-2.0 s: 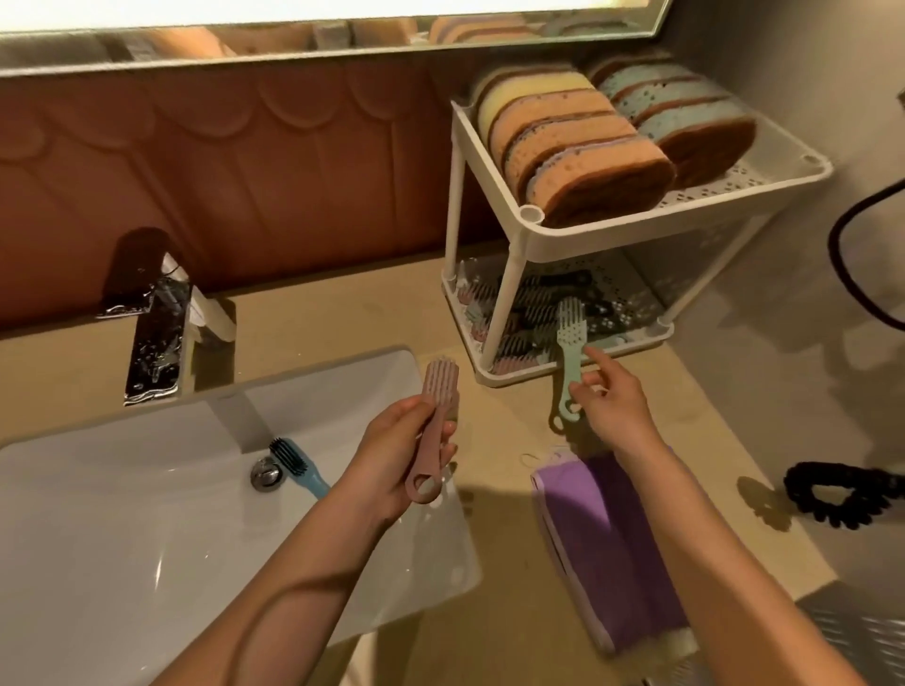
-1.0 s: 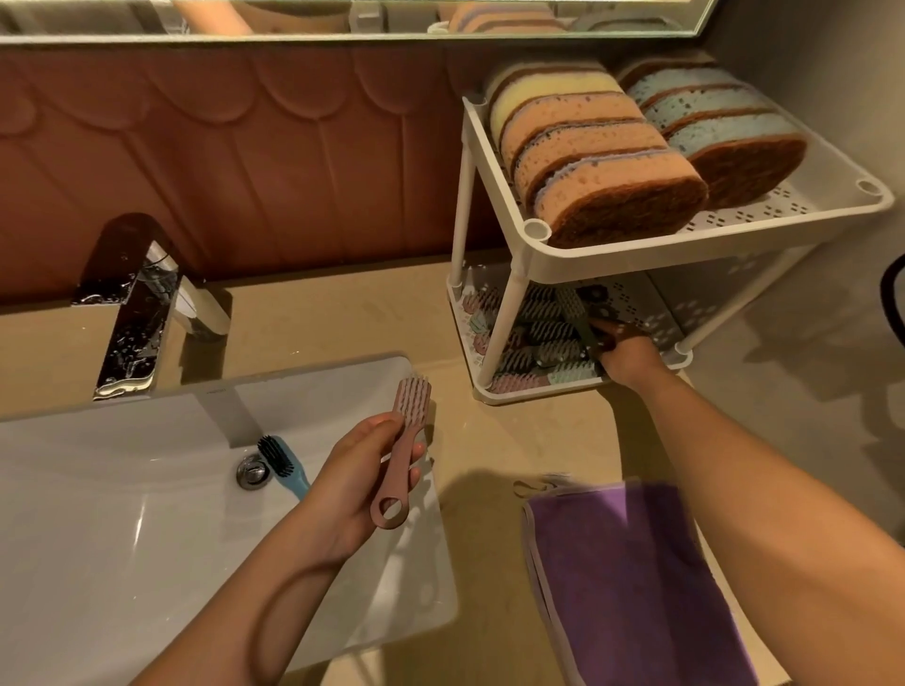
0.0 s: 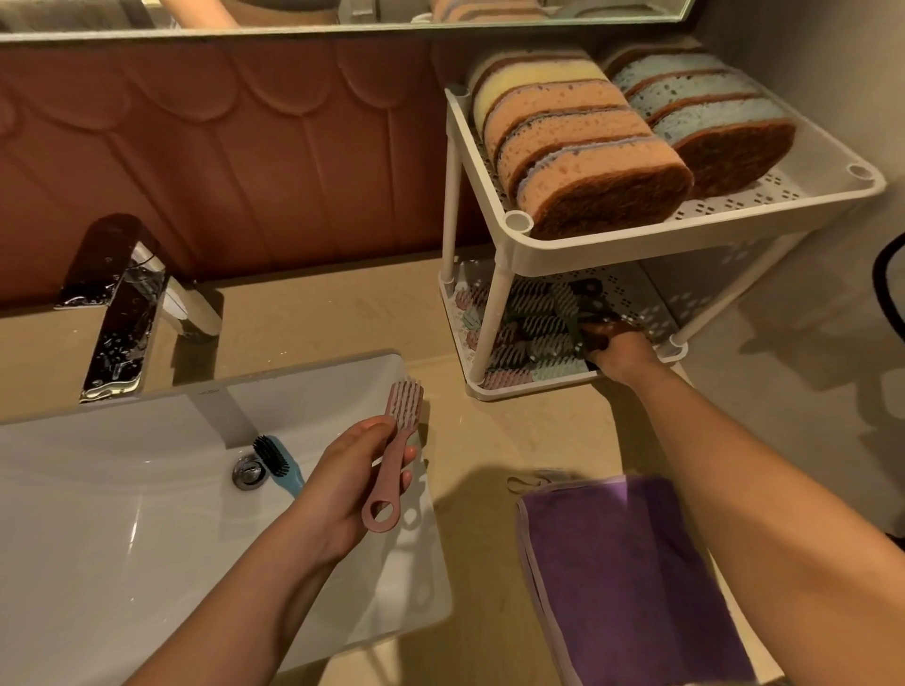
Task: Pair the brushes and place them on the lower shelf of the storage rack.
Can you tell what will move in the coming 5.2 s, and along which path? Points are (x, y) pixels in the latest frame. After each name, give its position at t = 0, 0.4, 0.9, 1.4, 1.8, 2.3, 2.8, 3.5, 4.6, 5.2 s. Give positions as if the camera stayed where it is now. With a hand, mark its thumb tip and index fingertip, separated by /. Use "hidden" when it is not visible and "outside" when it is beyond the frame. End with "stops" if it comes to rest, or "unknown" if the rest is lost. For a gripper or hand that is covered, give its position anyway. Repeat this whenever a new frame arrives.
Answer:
pink brush: (393, 454) (425, 449) (488, 435) (591, 377) (609, 317) (594, 317) stops
blue brush with black bristles: (290, 480) (290, 480) (290, 480) (290, 480) (290, 480) (290, 480) (290, 480) (281, 491) (235, 536) (276, 466)
left hand: (396, 418)/(412, 418) (420, 415)/(434, 416) (475, 416)/(480, 411) (503, 329)/(496, 319) (501, 328)/(490, 314) (501, 326)/(491, 306) (462, 405)/(458, 375) (223, 579)/(227, 588) (233, 546)/(235, 548) (247, 508)/(257, 503)
right hand: (588, 352)/(579, 328) (582, 344)/(577, 334) (493, 445)/(489, 409) (597, 388)/(596, 363) (607, 309)/(611, 297) (593, 319)/(599, 309) (523, 413)/(517, 415) (309, 521)/(325, 510) (231, 589)/(239, 585) (235, 499)/(266, 452)

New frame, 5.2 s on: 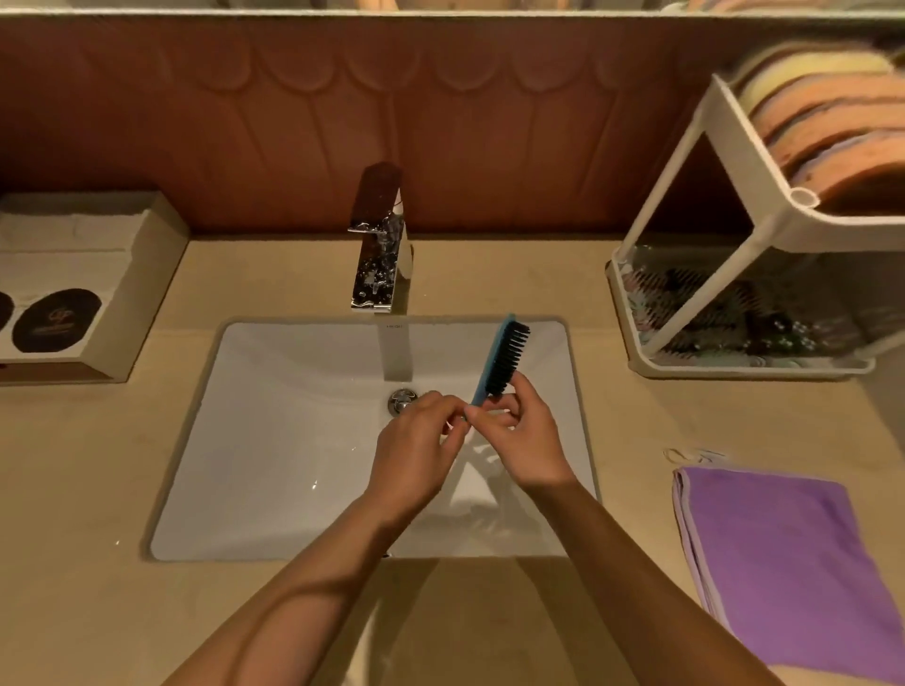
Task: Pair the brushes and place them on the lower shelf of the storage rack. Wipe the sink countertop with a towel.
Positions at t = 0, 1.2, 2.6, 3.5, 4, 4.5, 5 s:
blue brush with black bristles: (485, 389) (790, 333) (787, 325) stops
purple towel: (785, 569) (785, 569) (785, 569) (777, 565) (736, 471) (715, 469) (665, 571)
left hand: (469, 415)/(473, 414) (715, 305)/(705, 292) (708, 307)/(692, 301) (769, 576)/(728, 518) (718, 465)/(691, 420) (709, 467)/(681, 413) (645, 585)/(618, 519)
right hand: (463, 405)/(480, 375) (789, 308)/(804, 321) (779, 380)/(765, 365) (789, 538)/(808, 505) (743, 448)/(764, 414) (720, 453)/(736, 428) (663, 551)/(687, 511)

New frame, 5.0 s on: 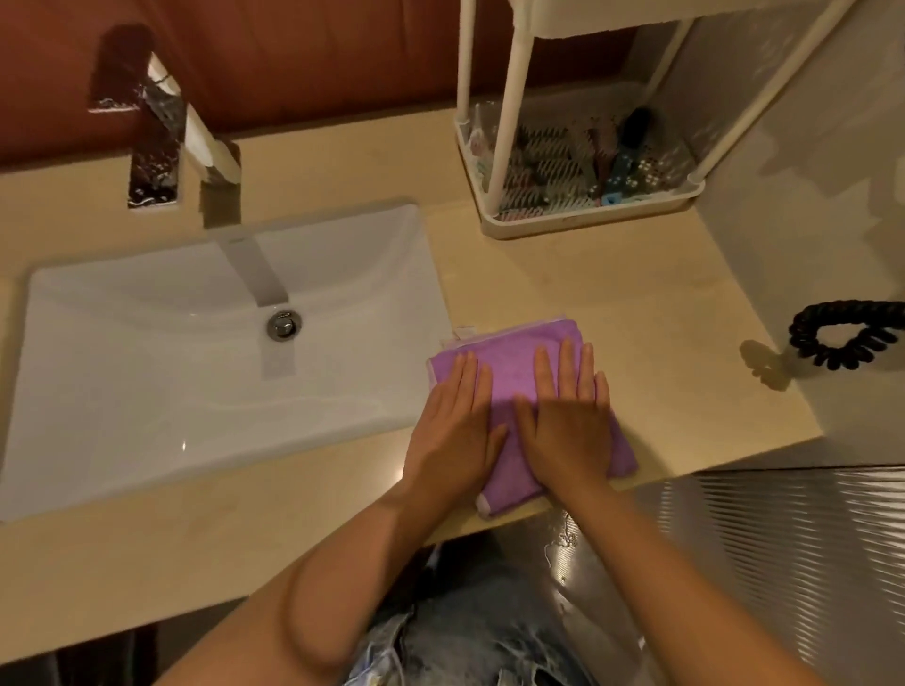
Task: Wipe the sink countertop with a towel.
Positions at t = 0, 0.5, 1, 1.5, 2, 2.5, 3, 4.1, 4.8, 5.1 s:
purple towel: (526, 413) (366, 514) (112, 618) (69, 628) outside outside outside outside outside outside
left hand: (502, 427)/(480, 378) (375, 511)/(349, 436) (172, 572)/(138, 497) (177, 561)/(157, 527) outside outside outside outside outside outside
right hand: (518, 394)/(544, 357) (387, 491)/(425, 442) (217, 550)/(202, 471) (203, 588)/(113, 512) (1, 602)/outside outside outside outside outside outside

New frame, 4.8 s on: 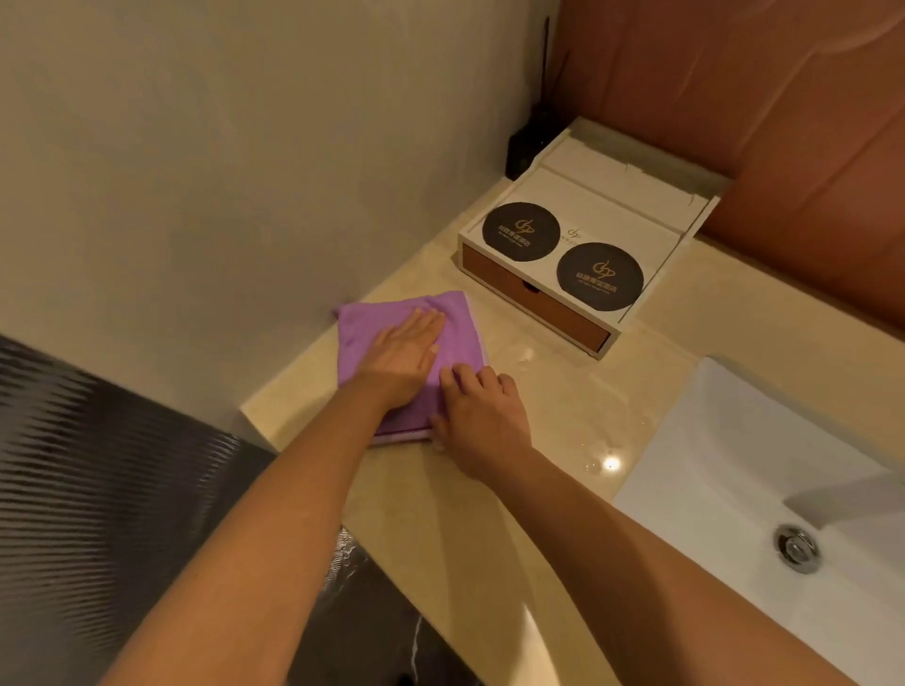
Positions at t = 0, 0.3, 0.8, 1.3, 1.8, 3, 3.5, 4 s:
purple towel: (410, 366) (469, 379) (554, 436) (648, 450) (692, 408) (710, 389) (727, 331) (739, 333)
left hand: (432, 343)/(439, 308) (495, 377)/(504, 347) (589, 447)/(595, 414) (699, 446)/(713, 396) (736, 392)/(716, 346) (713, 379)/(684, 350) (743, 331)/(732, 276) (728, 323)/(734, 284)
right hand: (435, 431)/(456, 394) (496, 431)/(501, 397) (641, 490)/(667, 457) (728, 491)/(729, 471) (790, 403)/(773, 373) (779, 349)/(773, 334) (778, 275)/(774, 247) (764, 345)/(767, 321)

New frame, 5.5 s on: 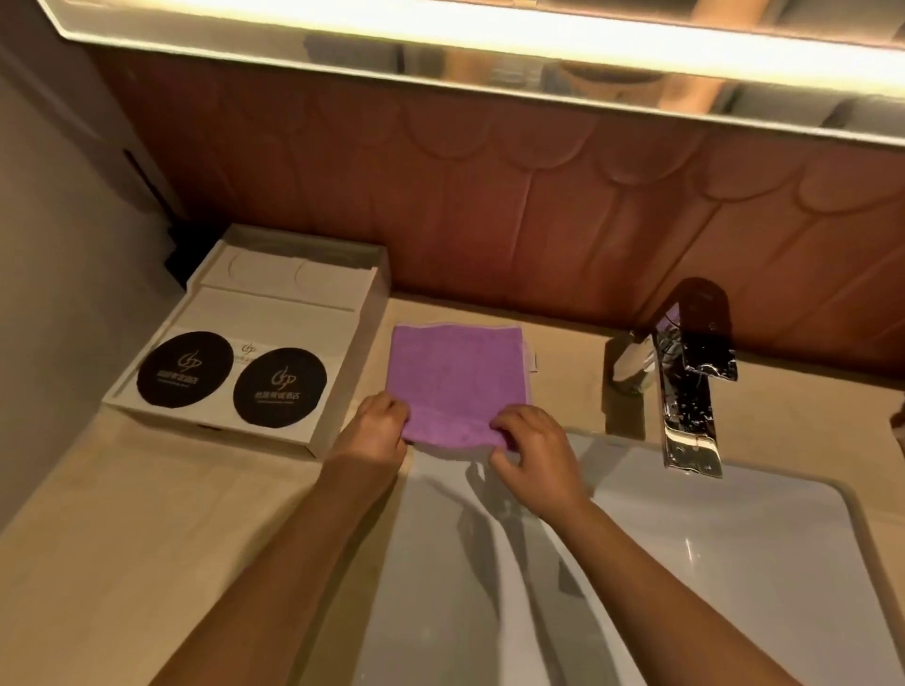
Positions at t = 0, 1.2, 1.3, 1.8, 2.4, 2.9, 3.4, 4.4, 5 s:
purple towel: (457, 385) (476, 357) (497, 365) (540, 407) (721, 448) (713, 426) (705, 399) (797, 436) (840, 512)
left hand: (399, 431)/(408, 416) (472, 347)/(462, 310) (494, 353)/(486, 315) (546, 411)/(540, 365) (662, 439)/(636, 403) (709, 416)/(675, 388) (699, 402)/(676, 375) (789, 445)/(764, 432) (799, 531)/(744, 504)
right hand: (491, 444)/(489, 436) (481, 357)/(491, 322) (504, 362)/(514, 328) (559, 416)/(570, 386) (723, 459)/(710, 426) (727, 416)/(727, 383) (727, 396)/(709, 377) (837, 434)/(816, 388) (854, 512)/(868, 470)

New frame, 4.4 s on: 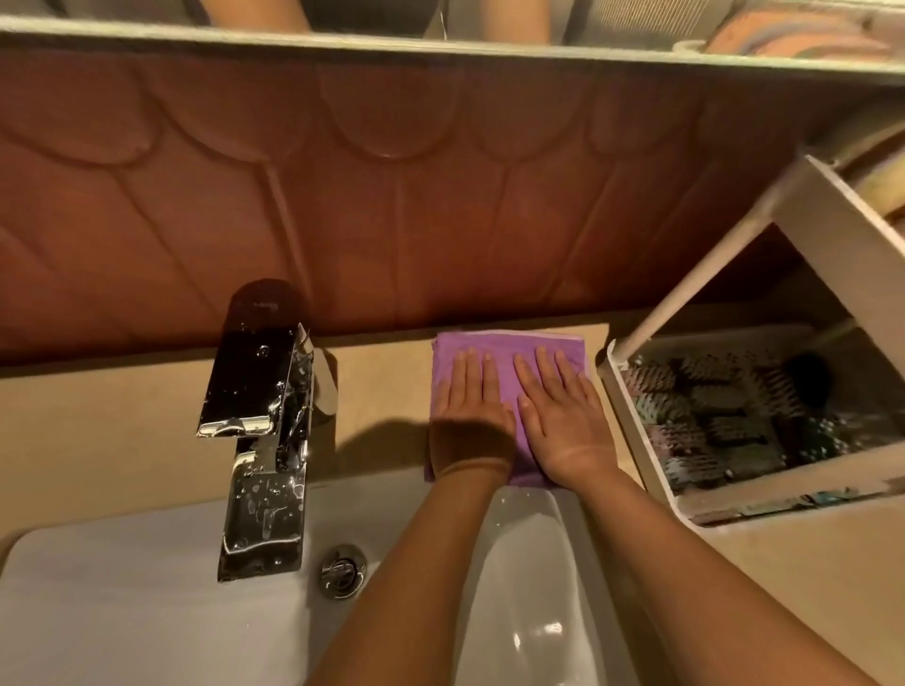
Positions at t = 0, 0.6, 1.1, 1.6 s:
purple towel: (509, 406) (546, 483) (616, 648) outside
left hand: (503, 419)/(494, 404) (508, 522)/(471, 500) (567, 642)/(541, 616) outside/(688, 676)
right hand: (526, 402)/(519, 348) (545, 488)/(569, 425) (625, 642)/(624, 565) outside/(754, 657)

